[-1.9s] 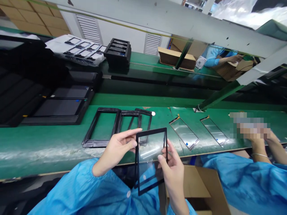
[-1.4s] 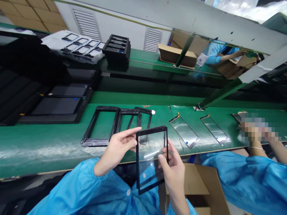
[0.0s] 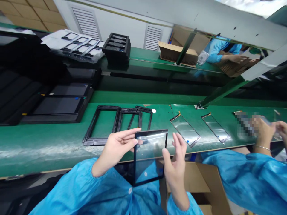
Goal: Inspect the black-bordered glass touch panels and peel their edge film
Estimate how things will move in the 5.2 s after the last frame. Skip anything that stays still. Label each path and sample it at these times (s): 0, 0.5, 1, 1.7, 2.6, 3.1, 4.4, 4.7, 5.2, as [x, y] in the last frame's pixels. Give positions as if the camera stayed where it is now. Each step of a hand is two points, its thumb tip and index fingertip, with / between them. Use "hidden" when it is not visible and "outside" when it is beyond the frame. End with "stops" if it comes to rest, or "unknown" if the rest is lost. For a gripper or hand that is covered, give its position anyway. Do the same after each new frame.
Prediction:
black-bordered glass touch panel: [150, 157] [146, 164] [142, 157] [142, 152] [134, 162] [138, 165] [144, 152] [125, 132] [49, 113]
black plastic bezel frame: [150, 157] [146, 164] [141, 157] [142, 152] [134, 162] [138, 165] [143, 153] [123, 133] [41, 114]
left hand: [140, 139]/[140, 129] [134, 144]/[137, 134] [133, 145]/[136, 132] [128, 141]/[123, 131] [138, 144]/[143, 140] [135, 144]/[138, 141] [134, 142]/[132, 127] [98, 144]/[106, 131] [56, 117]/[62, 109]
right hand: [165, 147]/[171, 133] [166, 140]/[163, 138] [161, 143]/[155, 150] [173, 140]/[166, 141] [158, 141]/[150, 140] [161, 139]/[153, 147] [163, 140]/[164, 135] [149, 130]/[148, 124] unknown

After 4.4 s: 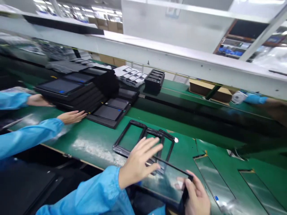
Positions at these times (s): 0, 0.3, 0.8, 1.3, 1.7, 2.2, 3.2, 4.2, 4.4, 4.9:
black-bordered glass touch panel: [164, 182] [150, 152] [104, 116] [107, 112] stops
black-bordered glass touch panel: [214, 180] [214, 180] [214, 180] [201, 184] [192, 187] [196, 193] [167, 183] [169, 180] [168, 186] [170, 195]
black plastic bezel frame: [164, 182] [149, 152] [101, 116] hidden hidden hidden hidden hidden hidden hidden
black plastic bezel frame: [130, 138] [130, 138] [130, 138] [130, 138] [130, 137] [139, 152] [166, 183] [168, 180] [167, 186] [167, 195]
left hand: [159, 165]/[160, 149] [135, 154]/[139, 145] [107, 120]/[112, 116] [117, 122]/[120, 119] [133, 122]/[131, 122] [142, 136]/[144, 127] [159, 159]/[160, 147] [161, 157]/[160, 145] [161, 162]/[161, 152] [161, 169]/[162, 158]
right hand: [188, 178]/[187, 172] [173, 159]/[172, 153] unknown

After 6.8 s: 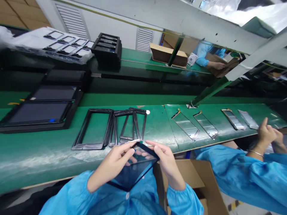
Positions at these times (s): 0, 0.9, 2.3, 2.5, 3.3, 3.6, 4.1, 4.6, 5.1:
black-bordered glass touch panel: [134, 166] [127, 160] [32, 94] [35, 92] [54, 91] stops
black-bordered glass touch panel: [185, 125] [185, 125] [185, 125] [185, 125] [173, 140] [179, 147] [162, 162] [159, 168] [156, 163]
black plastic bezel frame: [134, 166] [133, 159] [43, 96] [45, 94] hidden hidden hidden hidden hidden
black plastic bezel frame: hidden hidden [126, 132] [126, 132] [126, 132] [129, 134] [147, 149] [144, 153] [146, 158]
left hand: [136, 149]/[141, 144] [119, 147]/[121, 138] [68, 96]/[65, 91] [71, 98]/[68, 92] [120, 112]/[118, 111] [122, 118]/[121, 110] [141, 137]/[141, 125] [135, 139]/[137, 129] [136, 141]/[137, 130]
right hand: [152, 146]/[144, 142] [159, 135]/[151, 134] unknown

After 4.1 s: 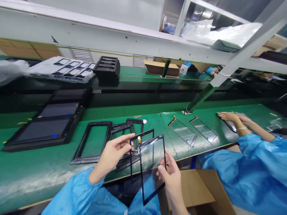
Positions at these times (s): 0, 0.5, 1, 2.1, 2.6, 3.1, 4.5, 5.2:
black-bordered glass touch panel: [153, 168] [145, 170] [143, 167] [137, 171] [136, 174] [136, 164] [129, 175] [137, 172]
black plastic bezel frame: [143, 158] [140, 162] [142, 168] [140, 174] [137, 178] [136, 167] [133, 179] [135, 176]
left hand: [135, 146]/[135, 135] [129, 148]/[132, 139] [130, 150]/[132, 139] [129, 156]/[131, 146] [131, 163]/[134, 149] [124, 153]/[121, 144] [131, 152]/[136, 150] [132, 158]/[135, 147]
right hand: [159, 164]/[164, 151] [153, 165]/[158, 151] [152, 166]/[158, 151] [157, 149]/[155, 140] [146, 152]/[143, 150] [163, 151]/[159, 158] [155, 151]/[148, 152] [151, 152]/[144, 164]

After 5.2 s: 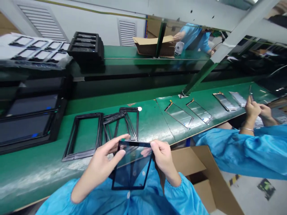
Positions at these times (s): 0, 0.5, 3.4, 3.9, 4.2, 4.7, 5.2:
black-bordered glass touch panel: [132, 165] [134, 153] [26, 95] hidden hidden hidden hidden
black-bordered glass touch panel: [179, 115] [179, 115] hidden hidden hidden [166, 134] [164, 138]
black plastic bezel frame: [132, 165] [135, 153] hidden hidden hidden hidden hidden
black foam sheet: hidden hidden hidden hidden outside [11, 113] [11, 113]
left hand: [127, 149]/[129, 137] [115, 143]/[115, 135] unknown
right hand: [147, 141]/[141, 153] [160, 140]/[156, 136] unknown

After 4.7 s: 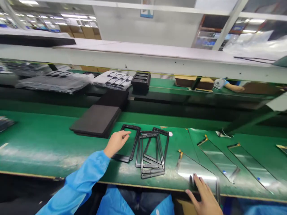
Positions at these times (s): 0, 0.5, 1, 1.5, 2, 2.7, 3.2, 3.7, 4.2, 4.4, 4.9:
black-bordered glass touch panel: [197, 173] [199, 176] [174, 182] [174, 179] [172, 178] [171, 177] [169, 183] [167, 188] [161, 176] [161, 177] [163, 182]
black plastic bezel frame: [152, 155] [150, 154] [165, 173] [167, 176] [169, 180] [169, 179] [166, 186] [164, 192] [158, 179] [158, 180] [160, 185]
left hand: [128, 136]/[130, 133] [145, 137]/[145, 132] [157, 152]/[159, 142] [159, 155]/[160, 145] [160, 157]/[160, 146] [159, 156]/[159, 145] [160, 161]/[160, 152] [161, 174]/[169, 159] [150, 158]/[147, 150] [151, 158]/[146, 150] [159, 166]/[163, 160]
right hand: [189, 190]/[191, 175] [216, 196]/[209, 187] [183, 176]/[185, 164] [182, 177]/[186, 165] [180, 177]/[185, 166] [180, 177]/[185, 166] [188, 165]/[186, 155] [171, 166]/[168, 161] [192, 169]/[184, 179] [192, 169]/[185, 180] [186, 175]/[183, 172]

